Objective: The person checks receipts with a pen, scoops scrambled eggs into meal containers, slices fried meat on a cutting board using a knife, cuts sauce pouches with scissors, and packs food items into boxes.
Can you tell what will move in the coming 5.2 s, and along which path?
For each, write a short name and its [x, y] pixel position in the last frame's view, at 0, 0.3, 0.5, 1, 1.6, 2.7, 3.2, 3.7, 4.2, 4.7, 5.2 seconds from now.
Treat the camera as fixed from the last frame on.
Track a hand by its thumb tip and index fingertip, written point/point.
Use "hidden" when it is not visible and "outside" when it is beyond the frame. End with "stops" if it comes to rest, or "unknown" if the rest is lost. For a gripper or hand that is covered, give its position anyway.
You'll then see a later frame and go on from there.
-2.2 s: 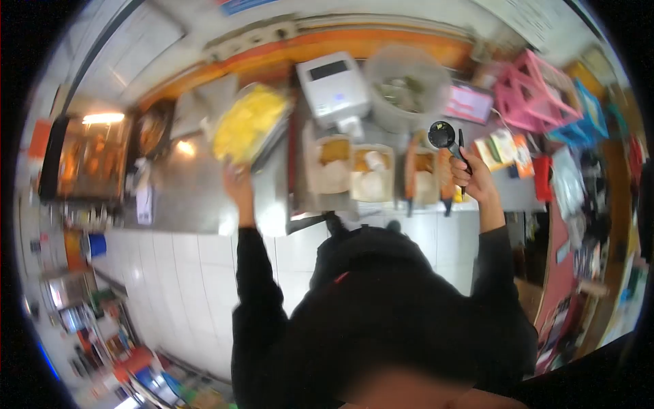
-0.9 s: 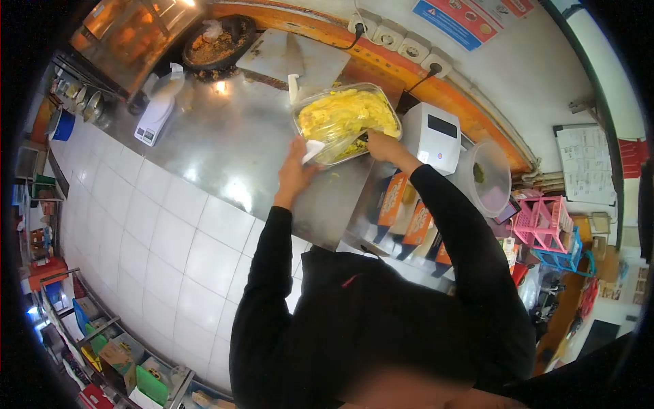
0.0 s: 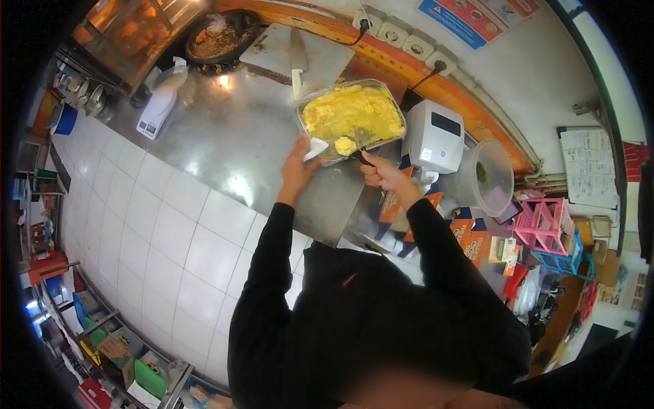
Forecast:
black scoop: [353, 150] [393, 169] [460, 201] [456, 267] [468, 260] [357, 115] stops
black pen: [366, 156] hidden hidden hidden [474, 277] [386, 124] [419, 275] [443, 264] [468, 233] [502, 279] [396, 201]
long pink-edged receipt: [315, 148] [307, 149] [314, 161] [442, 209] [390, 210] [326, 194] [402, 208] [448, 242] [418, 250] [414, 244] [389, 240]
small white order label: [429, 217] [429, 217] [429, 217] [429, 217] [429, 217] [429, 217] [429, 217] [429, 217] [456, 219] [485, 258] [410, 193]
left hand: [323, 161]/[304, 133] [323, 158]/[303, 137] [329, 158]/[312, 142] [453, 209]/[447, 191] [386, 192]/[394, 176] [294, 175]/[327, 140] [396, 186]/[410, 165] [451, 223]/[461, 203] [416, 237]/[426, 209] [407, 226]/[424, 205] [381, 223]/[394, 198]
right hand: [365, 151]/[371, 164] [410, 172]/[417, 189] [475, 212]/[474, 231] [462, 276]/[456, 276] [477, 272]/[470, 279] [382, 129]/[390, 120] [418, 285]/[413, 278] [438, 268]/[430, 265] [455, 233]/[455, 228] [482, 273]/[496, 254] [399, 215]/[399, 205]

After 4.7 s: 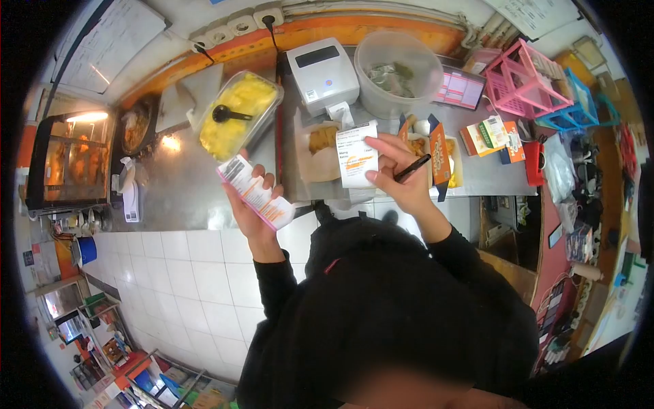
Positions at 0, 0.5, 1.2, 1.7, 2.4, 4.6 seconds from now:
black pen: [412, 169] [298, 155] [428, 228] [481, 173] [484, 162] hidden
long pink-edged receipt: [256, 192] [239, 201] [339, 169] [413, 152] [419, 146] hidden
small white order label: [358, 156] [308, 139] hidden hidden hidden hidden
left hand: [224, 183]/[244, 153] [211, 193]/[225, 165] [311, 149]/[335, 126] [408, 138]/[413, 126] [420, 143]/[419, 145] unknown
right hand: [369, 177]/[367, 142] [308, 166]/[305, 157] [432, 243]/[421, 232] [474, 178]/[475, 171] [484, 162]/[484, 162] unknown

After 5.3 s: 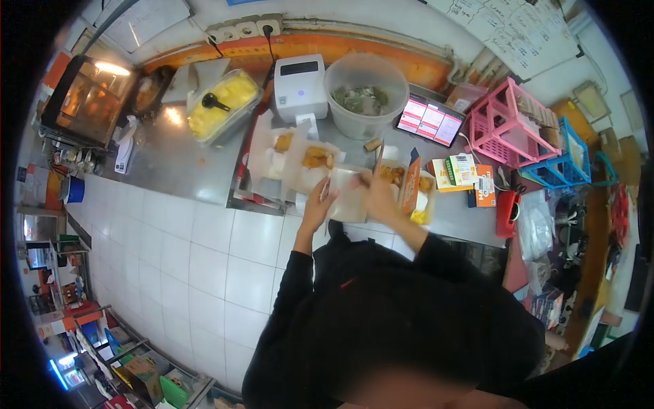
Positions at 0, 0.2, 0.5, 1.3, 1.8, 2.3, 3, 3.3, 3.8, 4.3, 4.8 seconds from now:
black pen: [364, 181] [401, 127] [386, 144] [345, 166] [347, 160] [272, 194] [145, 123] [128, 113] [109, 102] [85, 138] [68, 173]
long pink-edged receipt: [326, 188] [313, 191] [316, 179] [312, 181] [289, 211] [265, 214] [154, 135] [142, 93] [107, 118] [73, 185] [68, 184]
orange and blue meal box: [348, 194] [345, 192] [350, 181] stops
left hand: [332, 191]/[325, 180] [322, 190]/[316, 182] [324, 176]/[320, 170] [319, 176]/[321, 175] [279, 199]/[289, 185] [264, 245]/[269, 235] [138, 233]/[139, 225] [115, 191]/[117, 186] [93, 154]/[97, 151] [66, 189]/[69, 178] [56, 189]/[60, 172]
right hand: [361, 181]/[361, 178] [405, 135]/[405, 131] [394, 153]/[390, 141] [362, 184]/[356, 164] [352, 169]/[356, 164] [264, 208]/[268, 204] [144, 130]/[148, 133] [141, 86]/[144, 87] [105, 111]/[107, 110] [72, 178]/[72, 181] [68, 177]/[68, 174]

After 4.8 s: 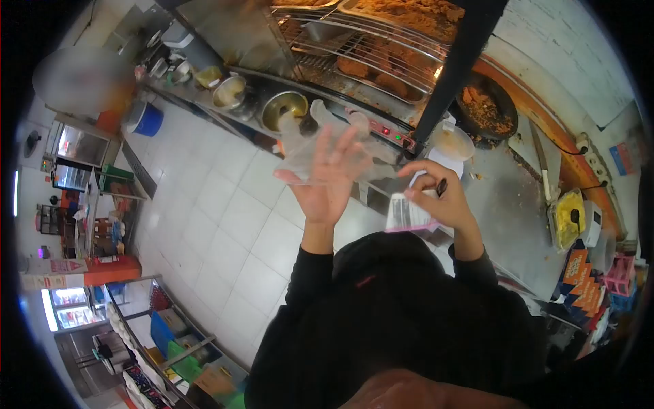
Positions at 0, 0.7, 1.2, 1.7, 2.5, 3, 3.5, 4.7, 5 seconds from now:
black pen: [441, 188] [443, 154] hidden hidden [512, 189] [543, 187] [562, 185] [538, 173] [541, 171]
long pink-edged receipt: [411, 210] [433, 164] [470, 185] [471, 191] [500, 209] [537, 199] [560, 192] hidden hidden
fried chicken fillet: hidden hidden hidden hidden [411, 76] [559, 153] [543, 151] stops
white-handled knife: [543, 164] [543, 164] [543, 164] [543, 164] [543, 164] [542, 155] [558, 162] [536, 160] [537, 158]
left hand: [274, 173]/[331, 126] [330, 3]/outside outside outside [392, 53]/[435, 67] [558, 136]/[564, 146] [542, 155]/[545, 141] [531, 137]/[542, 133] [535, 133]/[543, 129]
right hand: [410, 187]/[406, 173] [429, 154]/[421, 142] [477, 165]/[471, 163] [483, 173]/[478, 173] [512, 196]/[508, 180] [545, 183]/[551, 179] [561, 184]/[561, 187] [540, 177]/[545, 177] [543, 174]/[546, 175]

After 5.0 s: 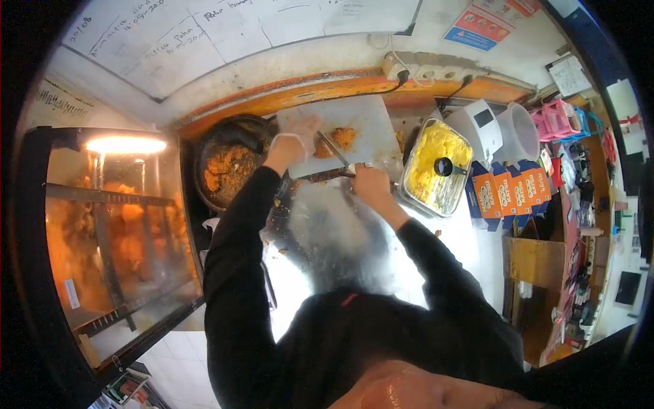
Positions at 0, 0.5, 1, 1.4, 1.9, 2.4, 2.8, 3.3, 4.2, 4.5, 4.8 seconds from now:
black pen: [348, 176] [350, 175] [354, 175] [357, 175] [360, 175] [412, 247] [495, 266] [510, 267] [550, 228] [516, 211] [483, 228]
fried chicken fillet: [335, 142] [337, 140] [337, 137] [337, 129] [327, 137] [326, 144] [315, 142] [515, 178] [512, 185] stops
white-handled knife: [338, 154] [342, 152] [354, 147] [359, 147] [364, 155] [371, 161] stops
left hand: [308, 140]/[318, 118] [315, 142]/[324, 116] [330, 135]/[338, 114] [346, 131]/[348, 110] [354, 128]/[333, 125] [353, 147]/[348, 138] [341, 136]/[338, 131] [541, 179]/[539, 182] [544, 229]/[541, 212] [496, 258]/[495, 253] [263, 244]/[249, 244]
right hand: [353, 179]/[360, 173] [358, 175]/[362, 173] [370, 171]/[373, 170] [370, 173]/[375, 170] [367, 179]/[378, 173] [410, 249]/[416, 243] [493, 268]/[491, 266] [512, 269]/[508, 269] [548, 228]/[550, 223] [508, 219]/[508, 216] [476, 238]/[473, 229]

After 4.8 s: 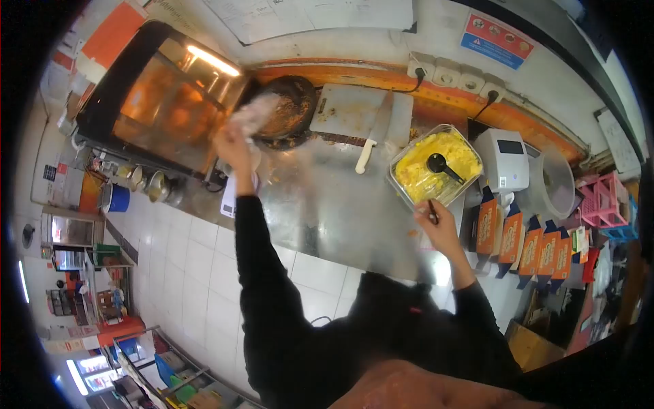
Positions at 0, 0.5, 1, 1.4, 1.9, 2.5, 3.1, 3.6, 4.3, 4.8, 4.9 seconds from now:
black pen: [432, 212] [516, 270] [569, 345] [583, 342] hidden hidden [583, 181] [566, 245] [564, 258] [600, 242] [608, 229]
long pink-edged receipt: [422, 215] [493, 270] [577, 321] [597, 315] [618, 264] [560, 278] [564, 283] [587, 278] [619, 265] [623, 261] [623, 260]
clear pouch of green sauce: hidden hidden hidden hidden hidden hidden [589, 202] [574, 267] [588, 269] [598, 270] [598, 270]
left hand: [244, 127]/[237, 125] [265, 120]/[255, 115] [584, 318]/[587, 305] [608, 306]/[612, 294] [621, 252]/[624, 240] [559, 276]/[552, 256] [565, 283]/[561, 264] [590, 273]/[588, 256] [622, 257]/[623, 240] [628, 254]/[627, 237] [627, 253]/[627, 237]
right hand: [419, 217]/[421, 208] [501, 270]/[501, 259] [564, 340]/[575, 329] [578, 337]/[580, 333] [604, 286]/[600, 284] [533, 183]/[532, 176] [581, 193]/[578, 189] [566, 252]/[563, 250] [562, 264]/[563, 260] [600, 243]/[599, 240] [606, 231]/[606, 228]

